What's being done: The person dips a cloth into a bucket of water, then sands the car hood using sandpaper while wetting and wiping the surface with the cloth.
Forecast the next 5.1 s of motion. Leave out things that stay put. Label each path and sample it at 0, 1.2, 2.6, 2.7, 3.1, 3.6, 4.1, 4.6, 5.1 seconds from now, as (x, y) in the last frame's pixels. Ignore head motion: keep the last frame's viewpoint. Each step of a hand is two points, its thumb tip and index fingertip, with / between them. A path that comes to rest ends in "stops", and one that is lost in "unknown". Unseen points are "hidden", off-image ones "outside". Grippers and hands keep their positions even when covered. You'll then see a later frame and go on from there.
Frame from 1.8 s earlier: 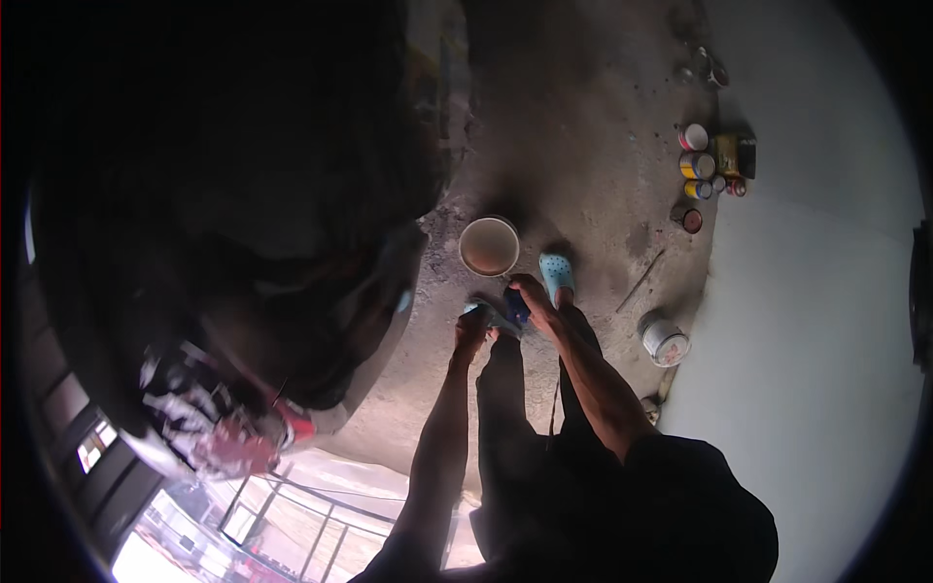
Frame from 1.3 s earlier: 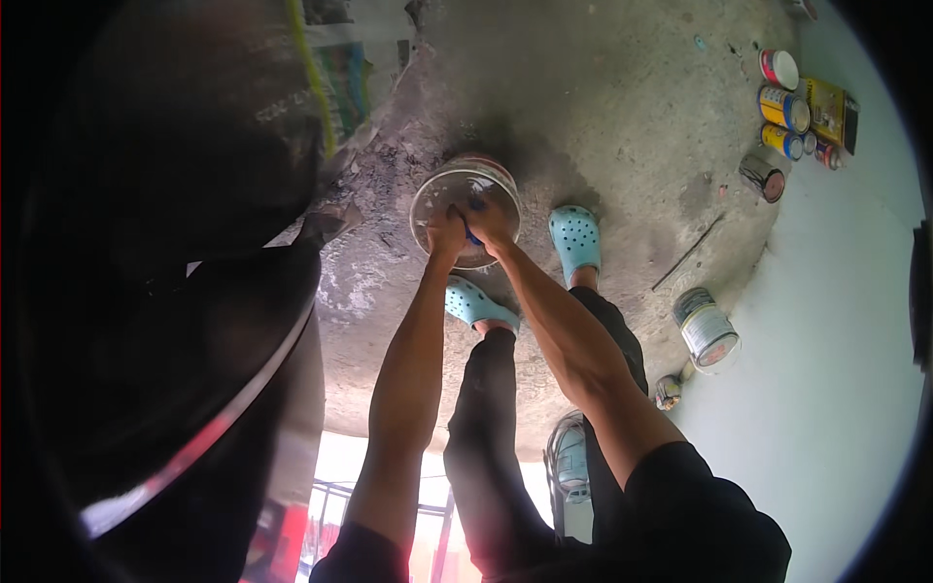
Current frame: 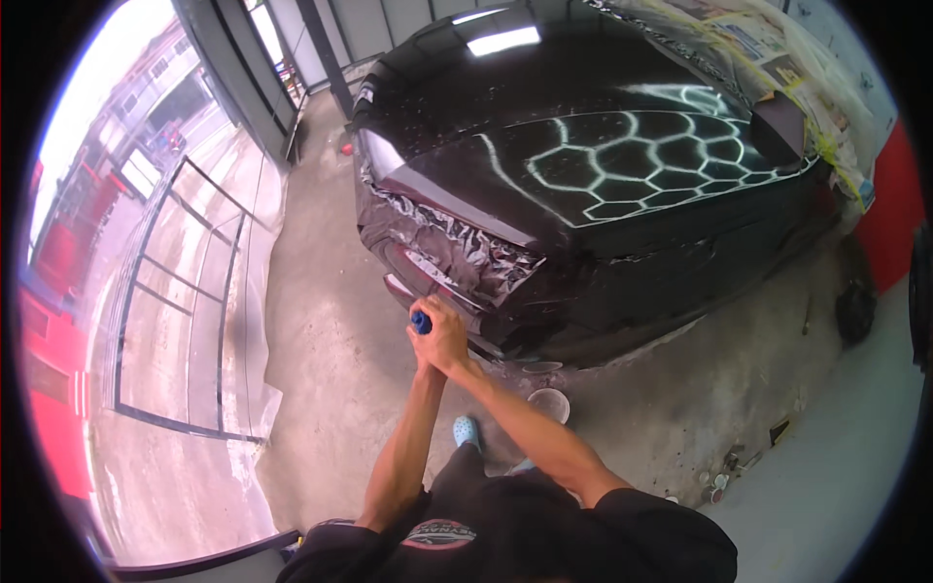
blue cloth: (421, 322) (697, 148) (687, 140) (691, 149) (725, 170) (713, 162) (710, 163) (717, 169) (708, 160)
grey sandpaper: hidden (485, 182) (471, 171) (492, 189) (496, 196) (460, 164) (454, 167) (493, 194) (465, 163)
left hand: (408, 317)/(431, 312) (478, 197)/(484, 170) (468, 187)/(472, 159) (488, 206)/(494, 177) (498, 194)/(497, 175) (465, 168)/(463, 156) (457, 173)/(460, 162) (487, 203)/(495, 183) (464, 172)/(471, 155)
right hand: (410, 321)/(416, 309) (689, 143)/(697, 140) (677, 137)/(685, 130) (682, 146)/(690, 138) (711, 161)/(718, 155) (705, 154)/(712, 149) (702, 156)/(710, 152) (708, 161)/(716, 156) (698, 154)/(706, 150)

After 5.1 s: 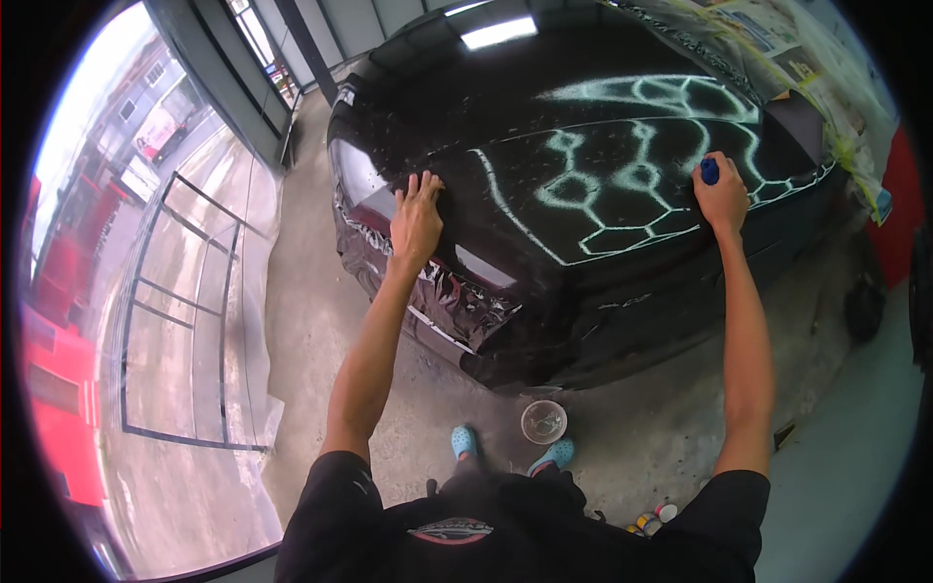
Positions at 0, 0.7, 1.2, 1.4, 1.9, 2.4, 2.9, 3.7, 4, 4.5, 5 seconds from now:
grey sandpaper: (432, 187) (435, 209) (397, 186) (447, 234) (386, 205) (388, 210) (418, 235) (388, 218) (410, 229) (365, 215) (410, 209)
left hand: (431, 197)/(438, 177) (434, 222)/(437, 199) (413, 199)/(413, 179) (447, 241)/(447, 220) (392, 210)/(390, 190) (398, 214)/(395, 201) (422, 248)/(415, 223) (393, 222)/(388, 208) (414, 231)/(408, 217) (371, 213)/(364, 205) (414, 218)/(413, 201)

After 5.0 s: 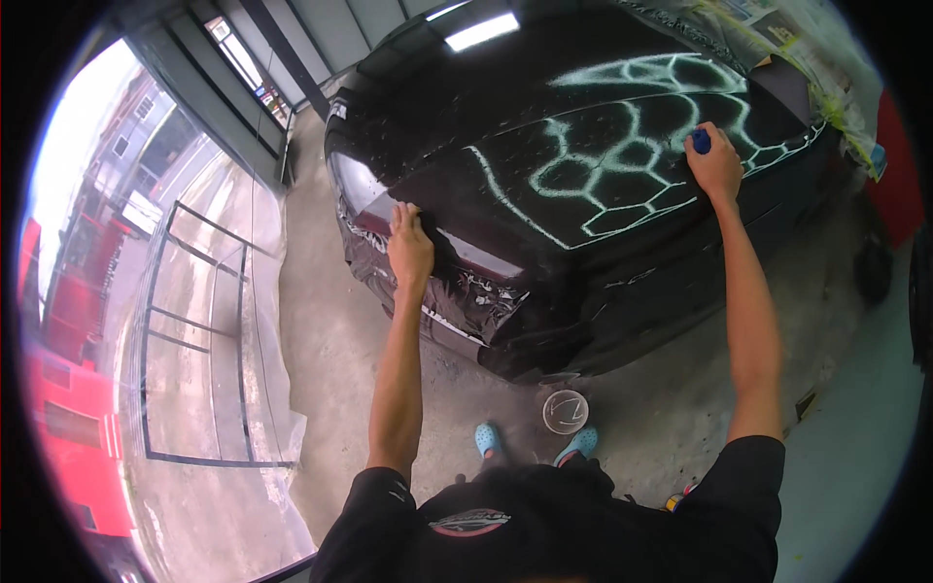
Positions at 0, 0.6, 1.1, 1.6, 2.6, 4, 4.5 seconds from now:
grey sandpaper: (408, 213) (452, 201) (439, 166) (443, 152) (436, 199) (488, 218) (461, 186)
left hand: (413, 221)/(410, 205) (459, 205)/(453, 182) (455, 175)/(442, 153) (446, 152)/(444, 144) (432, 230)/(428, 188) (488, 243)/(482, 205) (458, 201)/(453, 173)

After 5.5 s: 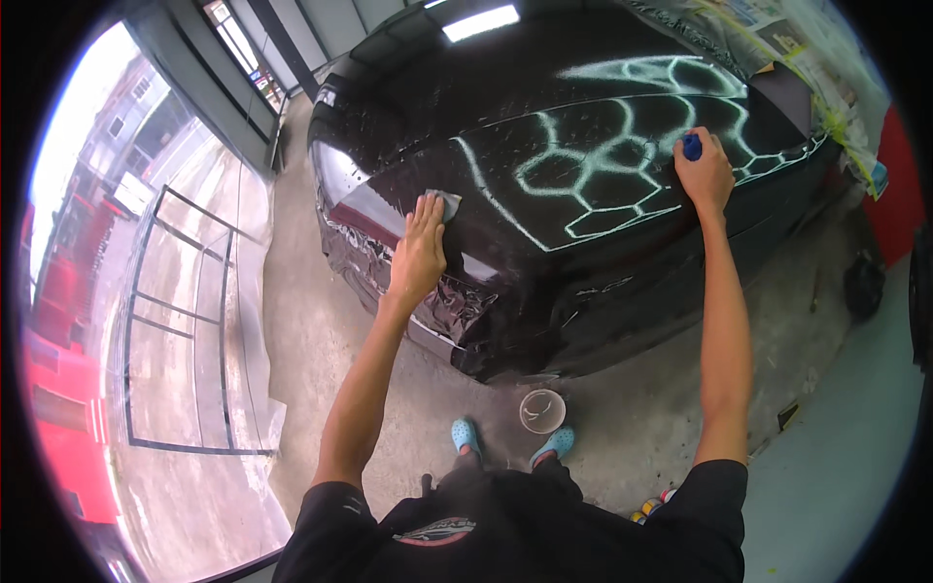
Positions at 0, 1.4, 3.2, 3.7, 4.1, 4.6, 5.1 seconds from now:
blue cloth: (691, 147) (673, 135) (685, 144) (664, 133) (672, 138) (671, 137) (686, 143)
grey sandpaper: (443, 204) (411, 164) (436, 211) (404, 165) (409, 166) (399, 165) (411, 193)
left hand: (436, 223)/(439, 196) (407, 182)/(406, 159) (430, 215)/(435, 187) (402, 185)/(402, 162) (405, 184)/(403, 162) (401, 184)/(399, 161) (402, 202)/(398, 179)
right hand: (680, 139)/(690, 134) (661, 128)/(672, 121) (677, 135)/(688, 129) (657, 128)/(669, 121) (662, 129)/(673, 123) (661, 130)/(671, 124) (670, 134)/(681, 128)

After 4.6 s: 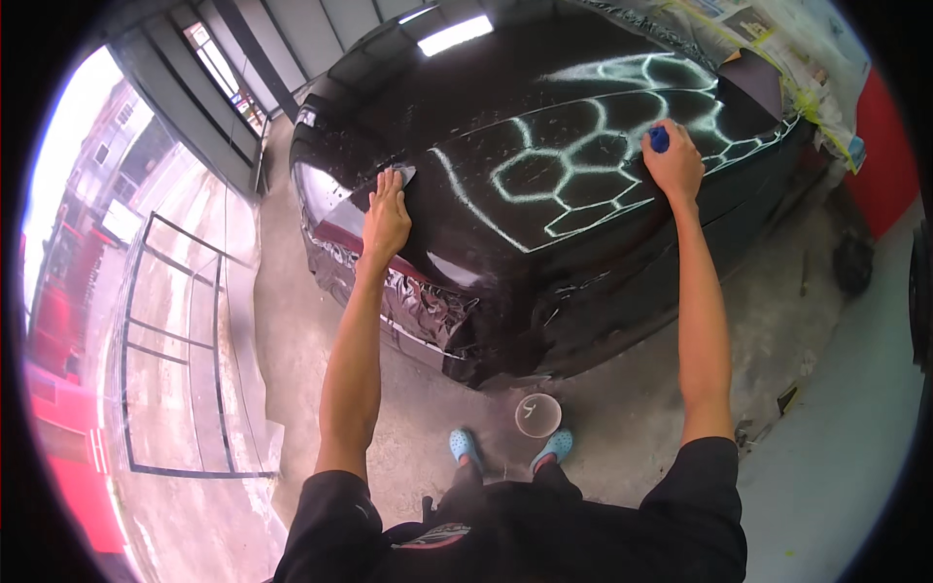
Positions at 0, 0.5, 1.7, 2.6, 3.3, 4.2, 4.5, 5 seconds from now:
grey sandpaper: (399, 176) (411, 203) (408, 214) (428, 224) (426, 169) (429, 196) (436, 197) (427, 183)
left hand: (401, 194)/(400, 173) (402, 212)/(399, 190) (399, 224)/(397, 201) (425, 223)/(426, 201) (423, 186)/(425, 166) (426, 202)/(427, 179) (428, 202)/(430, 179) (423, 195)/(427, 170)

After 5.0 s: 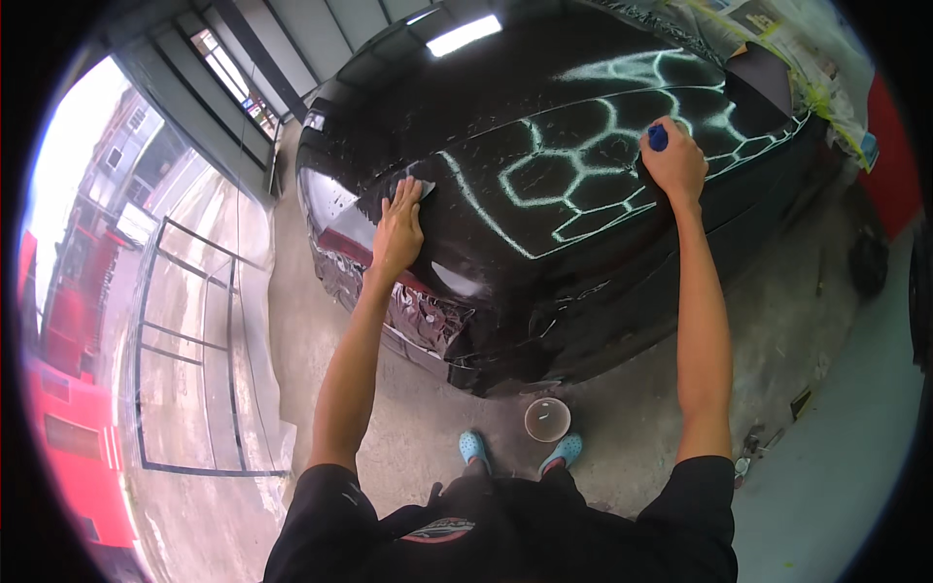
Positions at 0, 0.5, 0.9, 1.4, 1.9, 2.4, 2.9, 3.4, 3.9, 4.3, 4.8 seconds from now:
blue cloth: (657, 137) (653, 133) (651, 130) (653, 133) (660, 141) (655, 139) (647, 130) (649, 136) (664, 139) (421, 390) (353, 446)
grey sandpaper: (418, 189) (410, 174) (414, 186) (422, 203) (438, 237) (426, 233) (399, 195) (405, 192) (404, 196) (402, 378) (348, 421)
left hand: (415, 202)/(419, 177) (404, 191)/(409, 168) (410, 210)/(415, 185) (420, 221)/(422, 194) (431, 245)/(434, 219) (422, 239)/(427, 213) (404, 213)/(406, 191) (404, 207)/(407, 185) (402, 209)/(406, 199) (383, 370)/(410, 355) (328, 427)/(362, 421)
right hand: (646, 132)/(657, 125) (640, 126)/(651, 119) (640, 126)/(650, 118) (640, 129)/(652, 121) (648, 133)/(659, 126) (645, 134)/(656, 127) (639, 127)/(649, 120) (639, 129)/(650, 120) (646, 132)/(657, 128) (410, 383)/(414, 370) (329, 418)/(333, 397)

